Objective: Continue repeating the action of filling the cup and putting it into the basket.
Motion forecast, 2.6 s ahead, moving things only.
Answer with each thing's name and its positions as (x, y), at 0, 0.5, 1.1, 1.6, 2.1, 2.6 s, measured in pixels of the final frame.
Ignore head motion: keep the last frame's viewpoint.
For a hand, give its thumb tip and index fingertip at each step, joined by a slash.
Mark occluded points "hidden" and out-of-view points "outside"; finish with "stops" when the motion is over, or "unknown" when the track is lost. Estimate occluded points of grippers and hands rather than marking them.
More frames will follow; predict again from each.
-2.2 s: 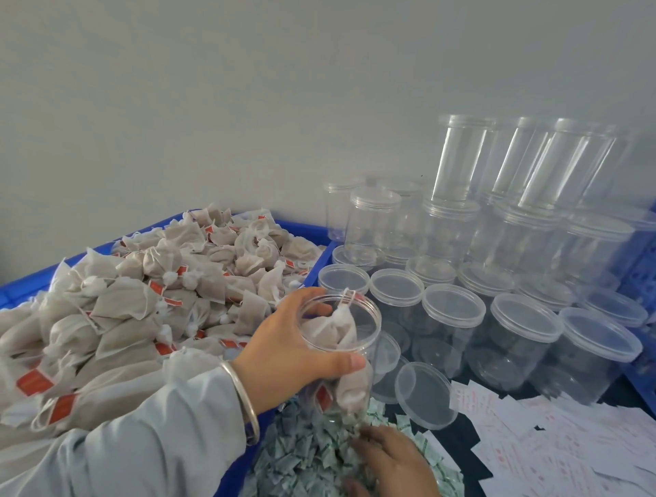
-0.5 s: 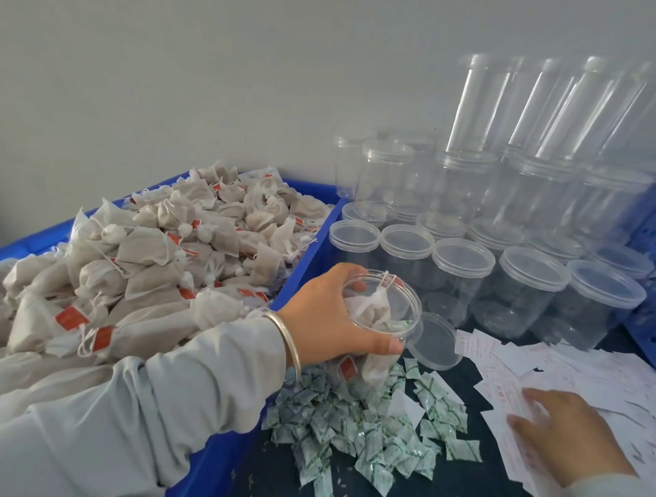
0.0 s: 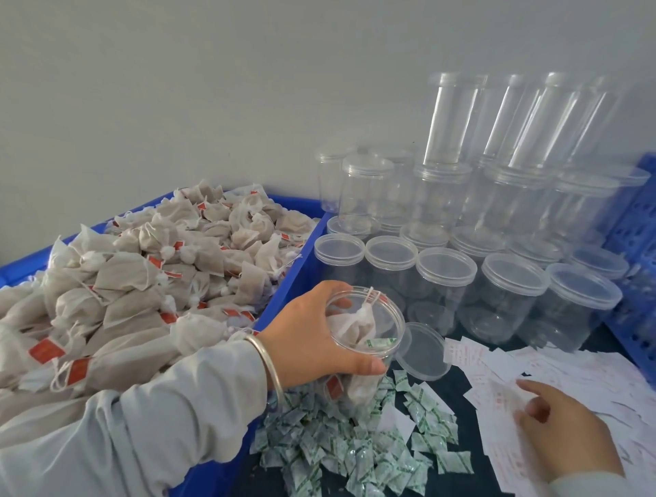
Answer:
white paper slip with red print: (509, 398) (523, 391) (545, 370) (362, 331) (363, 360) hidden
left hand: (388, 369)/(359, 280) (389, 372)/(360, 283) (389, 380)/(360, 287) (388, 385)/(369, 292) (386, 392)/(378, 305) (379, 394)/(375, 299)
right hand: (523, 413)/(514, 383) (543, 379)/(542, 388) (544, 371)/(547, 365) (388, 335)/(368, 322) (373, 364)/(359, 359) (357, 385)/(363, 385)

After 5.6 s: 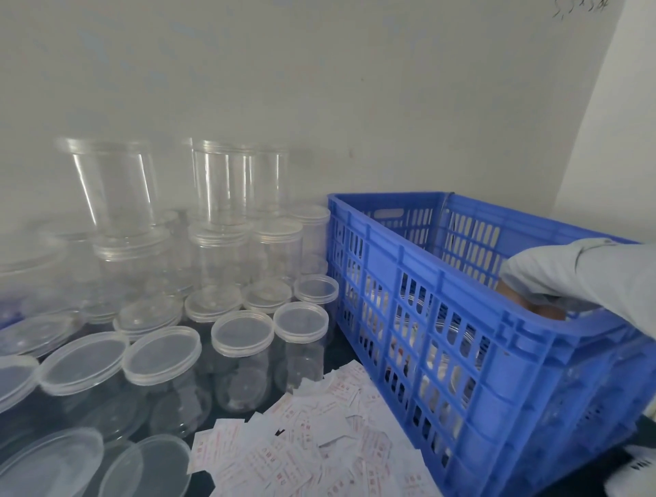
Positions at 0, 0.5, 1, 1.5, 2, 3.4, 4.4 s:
clear plastic jar: (220, 184) (220, 184) (220, 184) (220, 184) (125, 175) outside outside
clear round plastic lid: (218, 144) (218, 144) (218, 144) (218, 144) (123, 115) outside (26, 496)

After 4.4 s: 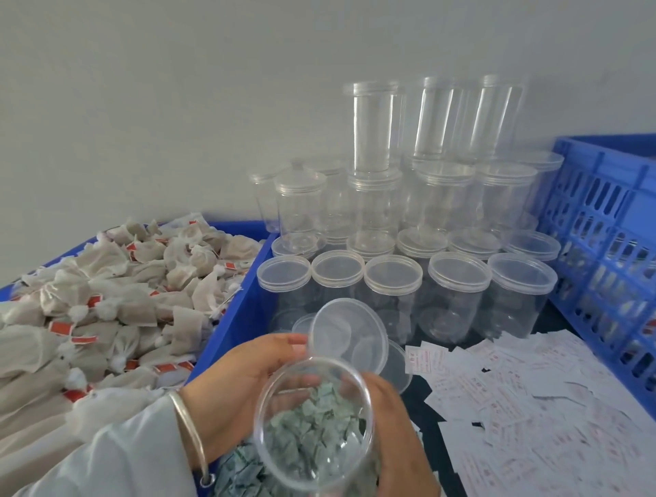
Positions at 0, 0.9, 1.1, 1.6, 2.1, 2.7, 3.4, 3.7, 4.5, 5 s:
clear plastic jar: (320, 436) (333, 399) (329, 401) (306, 397) (305, 409) (313, 405) (304, 413) (301, 416) (303, 415) (312, 411)
clear round plastic lid: (347, 339) (319, 337) stops
white tea bag with red tag: hidden hidden hidden hidden (215, 295) (296, 391) (316, 450) (313, 454) (315, 450) (318, 450)
white tea bag with red tag: hidden hidden hidden hidden hidden hidden hidden hidden (215, 308) (303, 404)
left hand: (316, 372)/(324, 353) (200, 283)/(203, 263) (173, 317)/(190, 285) (195, 331)/(194, 322) (209, 283)/(217, 275) (296, 402)/(293, 389) (202, 346)/(202, 332) (192, 342)/(197, 317) (210, 283)/(211, 285) (309, 390)/(319, 369)
right hand: (321, 415)/(316, 395) (295, 487)/(342, 358) (290, 492)/(339, 360) (254, 493)/(319, 372) (262, 487)/(322, 364) (262, 472)/(326, 360) (261, 496)/(327, 371) outside/(322, 371) (259, 496)/(319, 368) (259, 484)/(321, 363)

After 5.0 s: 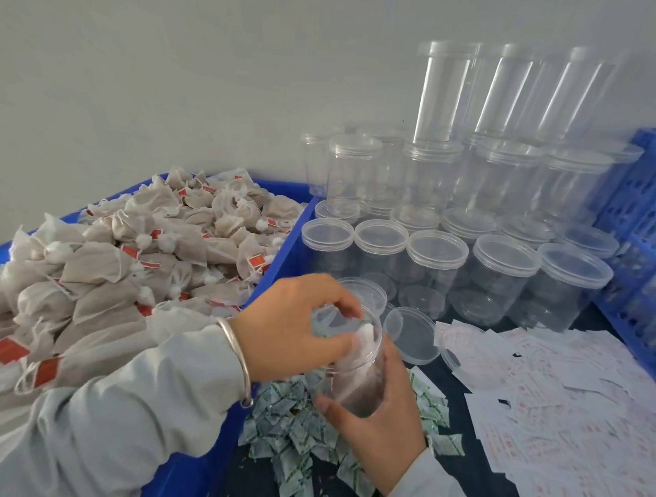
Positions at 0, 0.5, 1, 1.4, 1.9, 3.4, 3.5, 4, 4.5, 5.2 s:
white tea bag with red tag: (355, 345) (357, 372) (355, 373) (355, 372) hidden hidden hidden hidden hidden hidden
white tea bag with red tag: hidden hidden hidden (234, 220) (340, 330) (334, 362) (333, 362) (331, 361) hidden hidden
white tea bag with red tag: hidden hidden hidden hidden hidden hidden hidden (248, 265) (364, 318) (341, 371)
left hand: (364, 333)/(371, 318) (244, 294)/(242, 276) (237, 284)/(230, 295) (242, 214)/(230, 235) (347, 316)/(355, 296) (250, 285)/(258, 287) (253, 272)/(257, 276) (226, 209)/(241, 215) (341, 296)/(347, 314) (242, 294)/(238, 271)

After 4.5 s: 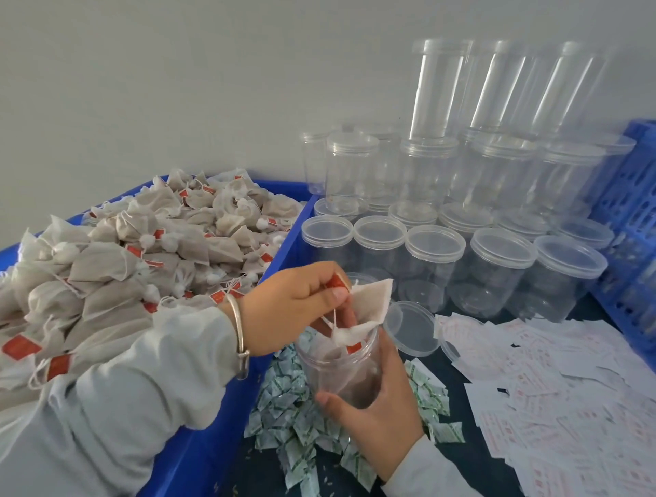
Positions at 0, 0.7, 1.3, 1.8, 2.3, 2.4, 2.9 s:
white tea bag with red tag: (364, 309) (343, 363) stops
left hand: (342, 289)/(348, 306) (245, 291)/(240, 269) (239, 298)/(247, 296) (234, 257)/(237, 249) (252, 271)/(248, 270) (249, 286)/(251, 277) (238, 221)/(251, 225)

